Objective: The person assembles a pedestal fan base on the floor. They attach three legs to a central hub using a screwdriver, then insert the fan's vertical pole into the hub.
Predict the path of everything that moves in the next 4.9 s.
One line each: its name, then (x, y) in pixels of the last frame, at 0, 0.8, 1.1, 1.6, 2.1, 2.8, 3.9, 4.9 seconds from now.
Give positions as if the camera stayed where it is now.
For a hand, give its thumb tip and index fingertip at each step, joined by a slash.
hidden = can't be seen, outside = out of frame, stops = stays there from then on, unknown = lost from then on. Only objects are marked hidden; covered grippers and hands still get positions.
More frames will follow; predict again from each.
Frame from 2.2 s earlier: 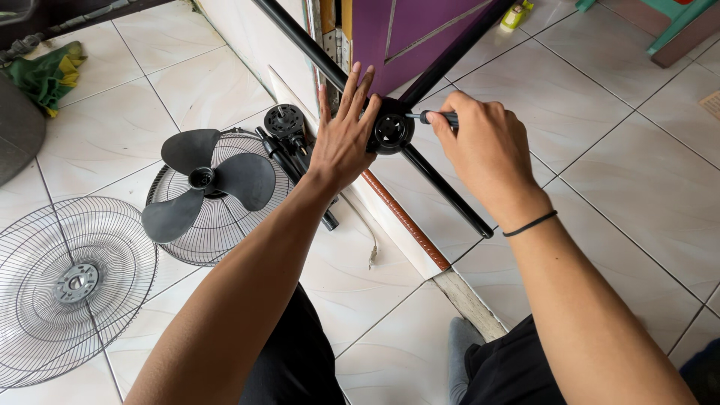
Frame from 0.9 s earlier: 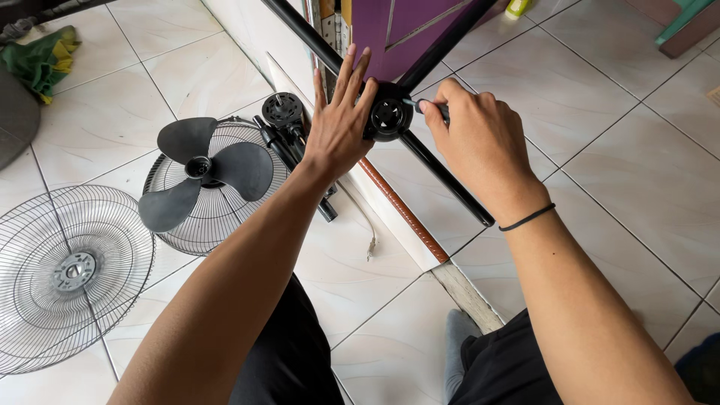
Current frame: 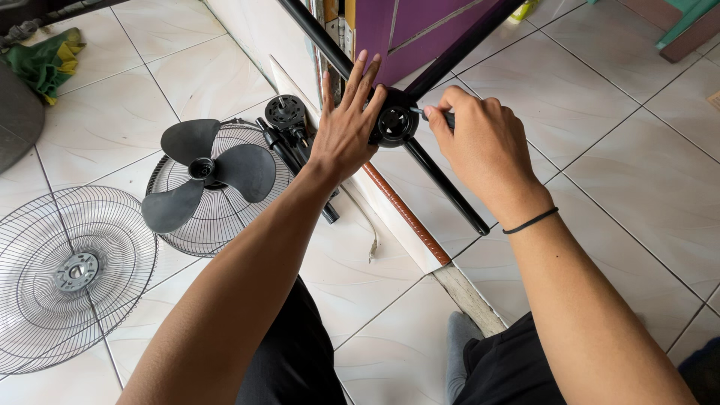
black cross-shaped fan base: (393, 119) (396, 119) (394, 118) (399, 121) (402, 122) (403, 123) (408, 124) (404, 120)
left hand: (363, 142)/(380, 89) (363, 136)/(383, 85) (365, 134)/(383, 85) (365, 130)/(387, 94) (368, 129)/(388, 95) (373, 135)/(392, 94) (371, 134)/(396, 94) (372, 135)/(392, 89)
right hand: (430, 114)/(445, 122) (425, 120)/(428, 111) (432, 119)/(432, 116) (432, 119)/(446, 124) (431, 123)/(448, 106) (444, 120)/(450, 111) (439, 114)/(455, 122) (436, 115)/(447, 107)

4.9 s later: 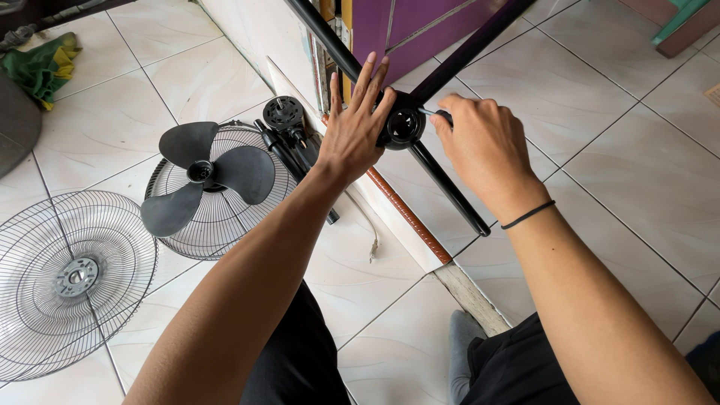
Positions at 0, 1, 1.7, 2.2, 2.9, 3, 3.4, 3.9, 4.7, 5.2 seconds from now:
right hand: (435, 117)/(445, 110) (445, 124)/(441, 118) (438, 118)/(446, 108) (437, 125)/(448, 120) (442, 125)/(454, 131) (440, 139)/(453, 122) (452, 135)/(463, 119) (438, 120)/(453, 116) (438, 123)/(455, 115) (437, 119)/(451, 120)

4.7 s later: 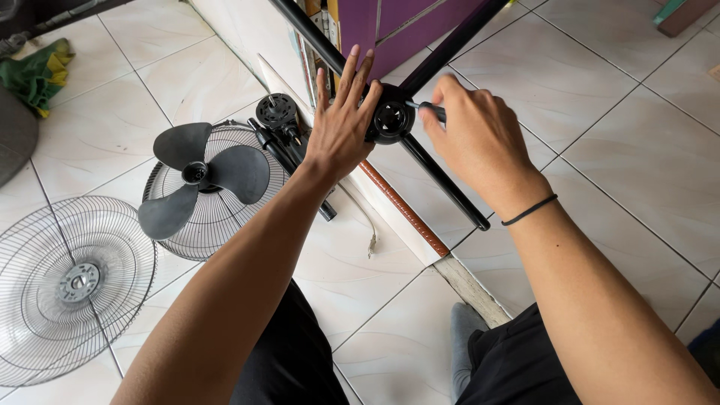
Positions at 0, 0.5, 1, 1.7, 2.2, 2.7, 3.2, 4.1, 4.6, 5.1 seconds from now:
right hand: (426, 114)/(444, 105) (426, 110)/(440, 110) (437, 123)/(447, 109) (429, 121)/(434, 109) (429, 116)/(441, 103) (432, 113)/(446, 119) (435, 122)/(442, 109) (432, 120)/(441, 101) (432, 116)/(438, 110) (431, 122)/(434, 115)

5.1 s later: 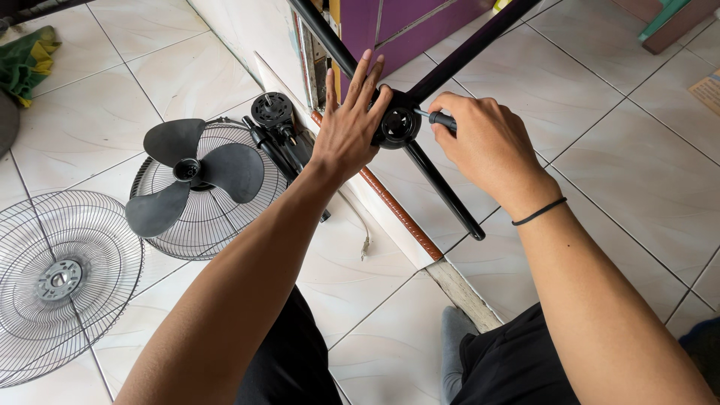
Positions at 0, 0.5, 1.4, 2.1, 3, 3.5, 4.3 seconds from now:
black cross-shaped fan base: (397, 120) (398, 121) (403, 129) (415, 128) (424, 127) (439, 134) (445, 150)
black-handled screwdriver: (441, 118) (444, 120) (449, 124) (454, 123) (464, 122) (477, 126) (494, 133)
left hand: (364, 131)/(385, 91) (364, 136)/(385, 92) (371, 138)/(393, 97) (384, 136)/(403, 97) (395, 151)/(408, 99) (404, 148)/(426, 103) (425, 181)/(436, 123)
right hand: (436, 128)/(438, 121) (436, 126)/(446, 122) (436, 125)/(453, 139) (456, 130)/(459, 133) (451, 121)/(458, 129) (463, 125)/(477, 134) (490, 131)/(494, 139)

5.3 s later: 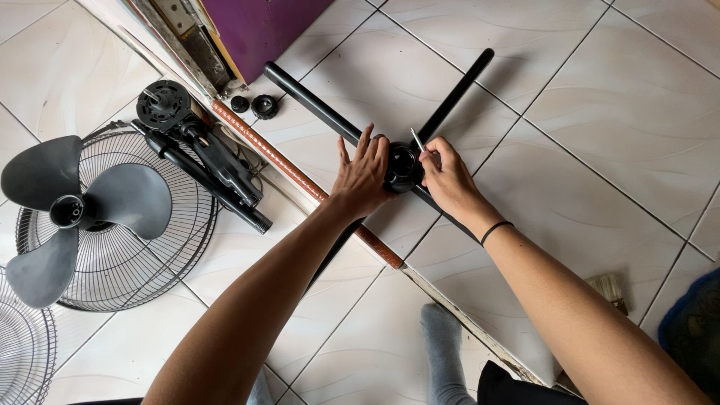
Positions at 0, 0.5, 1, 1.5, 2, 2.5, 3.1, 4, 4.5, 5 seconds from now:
black-handled screwdriver: (428, 155) (422, 139) (352, 112) (296, 96) (289, 96) (287, 94) (300, 131) (387, 124) (399, 129) (419, 142)
small silver screw: hidden hidden hidden hidden hidden hidden (254, 110) (343, 103) (358, 114) (387, 124)
left hand: (398, 203)/(385, 142) (402, 209)/(393, 144) (341, 154)/(321, 119) (267, 142)/(250, 118) (254, 138)/(239, 119) (254, 139)/(240, 119) (254, 116)/(243, 108) (334, 90)/(344, 111) (359, 101)/(356, 121) (382, 117)/(389, 128)
right hand: (422, 154)/(425, 160) (418, 140)/(413, 132) (347, 114)/(346, 109) (273, 105)/(283, 97) (272, 106)/(279, 103) (274, 106)/(280, 107) (262, 110)/(270, 117) (375, 128)/(348, 99) (393, 138)/(368, 113) (412, 148)/(388, 121)

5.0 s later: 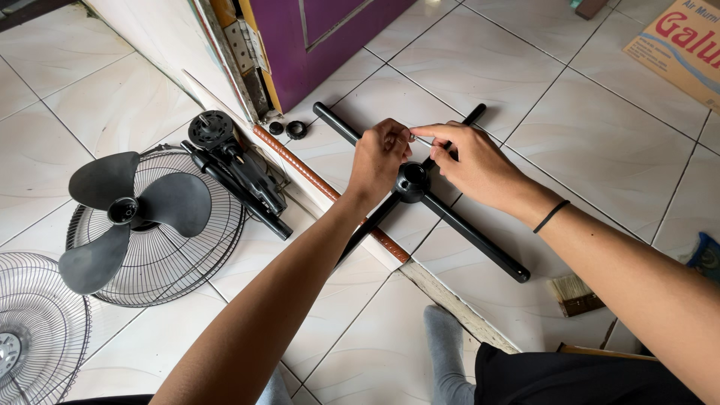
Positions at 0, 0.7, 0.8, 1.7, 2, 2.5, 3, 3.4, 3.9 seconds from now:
black cross-shaped fan base: (411, 181) (411, 187) (411, 188) (422, 194) (419, 198) (396, 201) (396, 202) (399, 204) (397, 195)
black-handled screwdriver: (439, 147) (498, 162) (501, 164) (513, 162) (510, 159) (486, 165) (478, 171) (470, 176) (463, 172)
small silver screw: (412, 135) (474, 150) (479, 153) (492, 151) (488, 147) (465, 157) (456, 163) (449, 169) (441, 165)
left hand: (407, 130)/(411, 140) (382, 182)/(403, 159) (387, 183)/(400, 162) (397, 180)/(407, 173) (398, 188)/(393, 186) (367, 208)/(367, 201) (376, 213)/(369, 201) (392, 239)/(406, 176) (391, 225)/(397, 169)
right hand: (433, 152)/(413, 132) (494, 161)/(476, 152) (496, 162)/(478, 152) (511, 162)/(492, 152) (507, 159)/(488, 148) (484, 166)/(466, 156) (475, 169)/(457, 162) (466, 174)/(449, 169) (458, 169)/(440, 164)

